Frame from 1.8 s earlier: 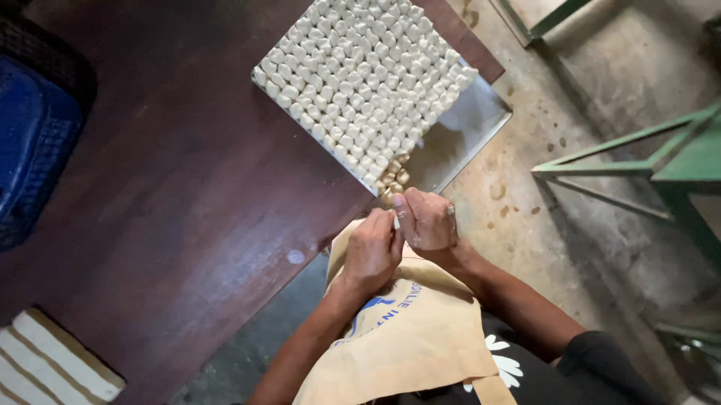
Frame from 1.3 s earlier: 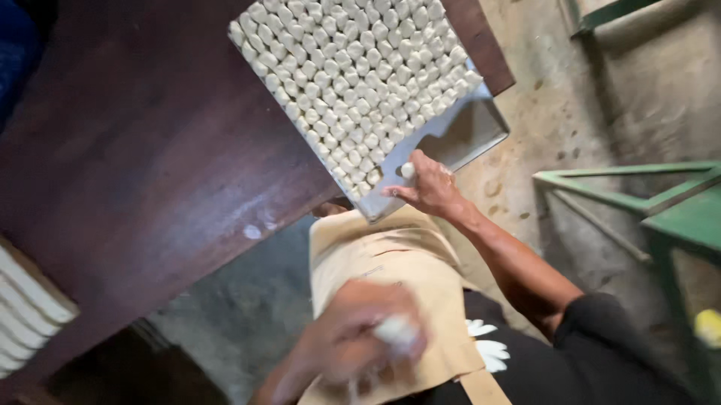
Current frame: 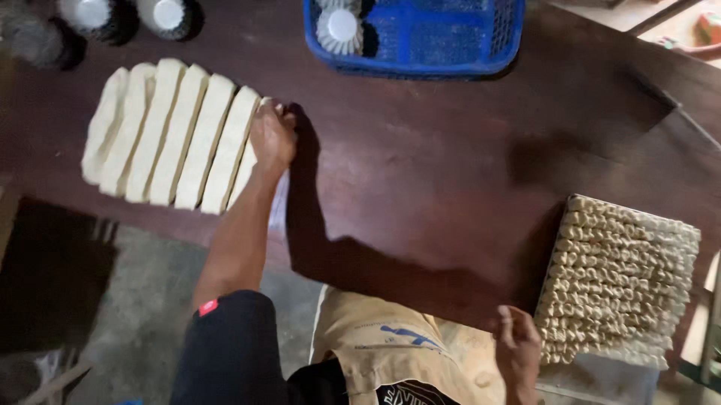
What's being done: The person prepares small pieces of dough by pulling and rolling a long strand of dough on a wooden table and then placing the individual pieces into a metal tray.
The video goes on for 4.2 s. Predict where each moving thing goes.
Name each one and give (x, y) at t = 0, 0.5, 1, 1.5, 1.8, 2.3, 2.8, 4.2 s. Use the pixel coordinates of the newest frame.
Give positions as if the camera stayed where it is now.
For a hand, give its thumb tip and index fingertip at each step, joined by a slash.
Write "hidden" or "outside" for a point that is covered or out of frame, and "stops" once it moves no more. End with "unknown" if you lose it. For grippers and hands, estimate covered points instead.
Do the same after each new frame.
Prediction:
long dough strip: (247, 163) (241, 150) (233, 281) (281, 360) (392, 275) (436, 264) (485, 237) (503, 258)
left hand: (285, 116)/(280, 108) (278, 120)/(270, 104) (258, 283)/(260, 288) (293, 359)/(241, 346) (335, 245)/(329, 220) (394, 265)/(396, 226) (424, 188)/(403, 153) (463, 214)/(454, 181)
right hand: (504, 311)/(502, 311) (487, 308)/(491, 304) (406, 297)/(410, 289) (288, 305)/(311, 259) (437, 316)/(472, 285) (431, 287)/(465, 280) (471, 237)/(489, 209) (484, 230)/(517, 210)

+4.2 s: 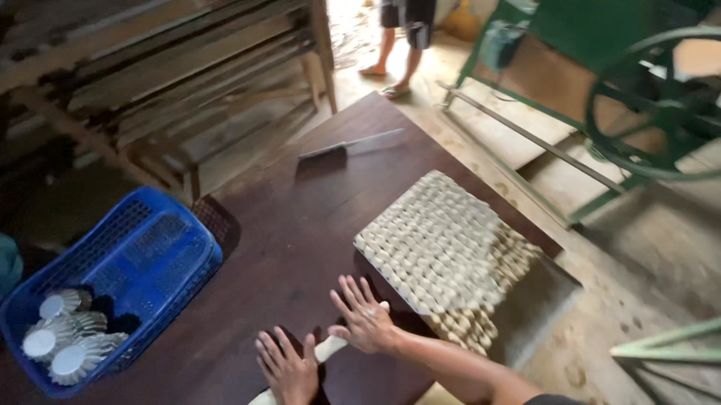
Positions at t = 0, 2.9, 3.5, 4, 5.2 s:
long dough strip: (328, 349) (406, 370) (363, 381) (349, 373) (368, 343)
small dough piece: hidden hidden hidden (458, 395) (484, 313)
right hand: (329, 330)/(332, 291) (495, 387)/(480, 383) (484, 399)/(474, 385) outside (485, 319)/(485, 318)

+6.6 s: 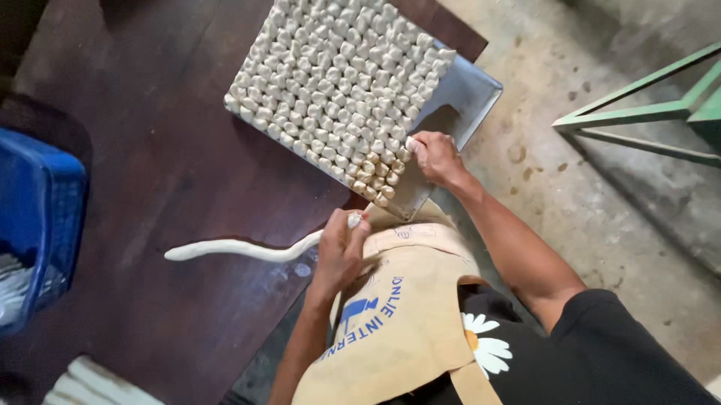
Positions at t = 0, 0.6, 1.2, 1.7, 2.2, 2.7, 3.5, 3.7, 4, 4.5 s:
long dough strip: (268, 254) (258, 260) (242, 273) (262, 254) (268, 248) (242, 258) (239, 286) (256, 264) (255, 262) (232, 279)
small dough piece: hidden hidden hidden (436, 135) (414, 130) hidden hidden hidden hidden hidden
small dough piece: hidden hidden hidden hidden hidden hidden (445, 137) (427, 127) (418, 120) hidden
left hand: (365, 226)/(368, 216) (366, 238)/(345, 205) (355, 247)/(360, 243) (385, 235)/(387, 233) (371, 237)/(374, 210) (354, 232)/(355, 234) (366, 273)/(371, 258) (363, 246)/(368, 237) (355, 247)/(348, 213) (343, 249)/(342, 249)
right hand: (412, 144)/(409, 145) (360, 225)/(362, 219) (358, 219)/(367, 232) (437, 137)/(432, 134) (410, 134)/(423, 128) (348, 216)/(352, 218) (435, 145)/(445, 142) (429, 128)/(425, 131) (411, 124)/(425, 120) (338, 237)/(343, 237)

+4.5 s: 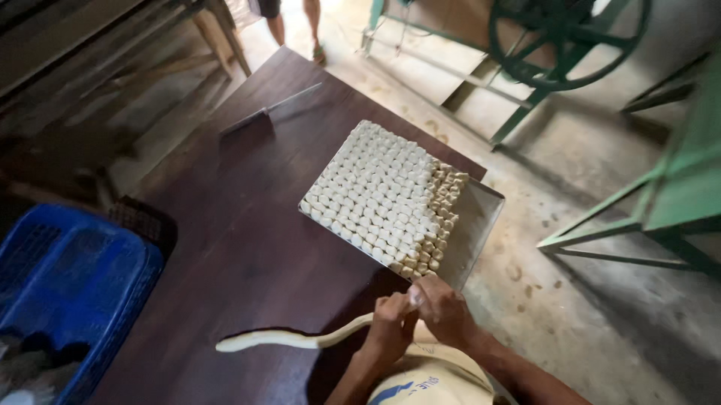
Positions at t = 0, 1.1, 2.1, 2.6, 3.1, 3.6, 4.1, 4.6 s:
long dough strip: (310, 342) (330, 320) (320, 316) (321, 309) (309, 314) (290, 327) (287, 334) (327, 309)
small dough piece: hidden hidden (457, 266) (453, 209) hidden hidden hidden hidden
small dough piece: hidden hidden hidden hidden hidden hidden (465, 239) (472, 196)
left hand: (416, 307)/(416, 306) (412, 313)/(409, 292) (435, 365)/(426, 342) (395, 312)/(400, 300) (389, 311)/(369, 271) (389, 303)/(388, 282) (401, 330)/(409, 326) (402, 327)/(394, 317)
right hand: (415, 291)/(414, 296) (449, 216)/(458, 219) (445, 287)/(450, 285) (452, 209)/(452, 210) (400, 282)/(399, 282) (388, 286)/(393, 298) (446, 251)/(465, 247) (472, 198)/(469, 198)

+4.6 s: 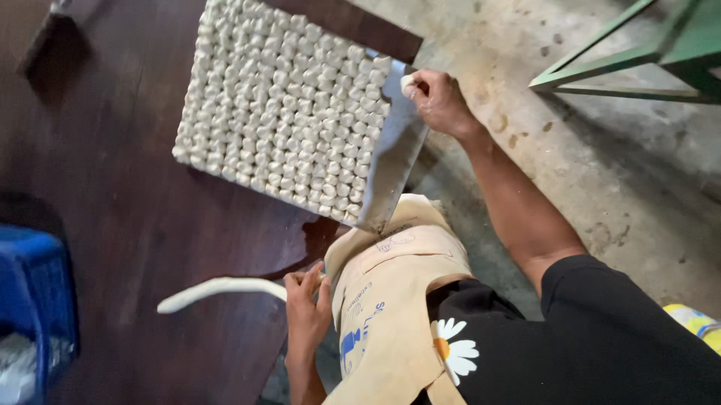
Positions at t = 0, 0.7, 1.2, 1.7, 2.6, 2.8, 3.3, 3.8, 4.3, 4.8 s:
long dough strip: (237, 285) (224, 296) (201, 316) (206, 317) (220, 292) (211, 300) (208, 312) (218, 287) (212, 293) (204, 301)
left hand: (326, 281)/(322, 264) (319, 275)/(287, 245) (299, 286)/(248, 263) (316, 301)/(318, 295) (313, 265)/(269, 239) (304, 267)/(255, 247) (306, 307)/(302, 301) (295, 280)/(294, 266) (298, 274)/(252, 257) (284, 295)/(283, 299)
right hand: (407, 90)/(404, 88) (373, 132)/(381, 119) (280, 273)/(281, 265) (325, 219)/(344, 211) (330, 200)/(325, 204) (289, 261)/(291, 260) (302, 239)/(324, 240) (399, 70)/(399, 75) (370, 125)/(369, 114) (268, 293)/(274, 288)

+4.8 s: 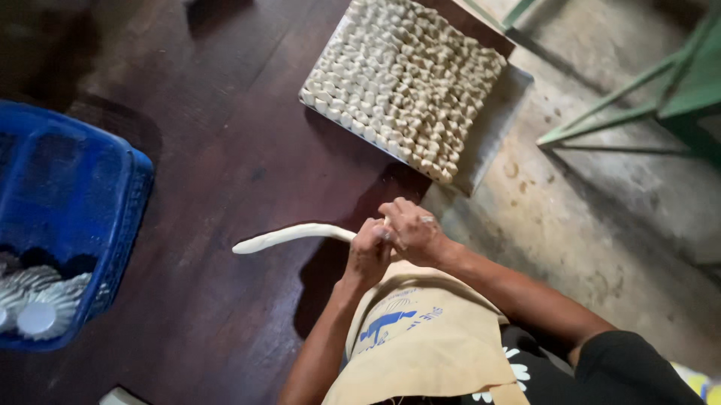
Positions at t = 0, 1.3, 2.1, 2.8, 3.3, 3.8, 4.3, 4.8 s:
long dough strip: (310, 230) (331, 239) (289, 257) (327, 235) (386, 190) (373, 197) (360, 210) (357, 215)
small dough piece: hidden hidden hidden (471, 140) (463, 170) (454, 175) hidden hidden
left hand: (389, 235)/(389, 238) (413, 240)/(408, 214) (370, 261)/(369, 258) (341, 230)/(355, 219) (428, 215)/(429, 206) (411, 243)/(409, 212) (430, 217)/(424, 201) (429, 240)/(426, 229)
right hand: (385, 222)/(387, 221) (441, 195)/(456, 170) (356, 238)/(367, 244) (448, 147)/(470, 142) (465, 181)/(462, 173) (450, 177)/(454, 168) (427, 205)/(427, 204) (427, 213)/(435, 224)

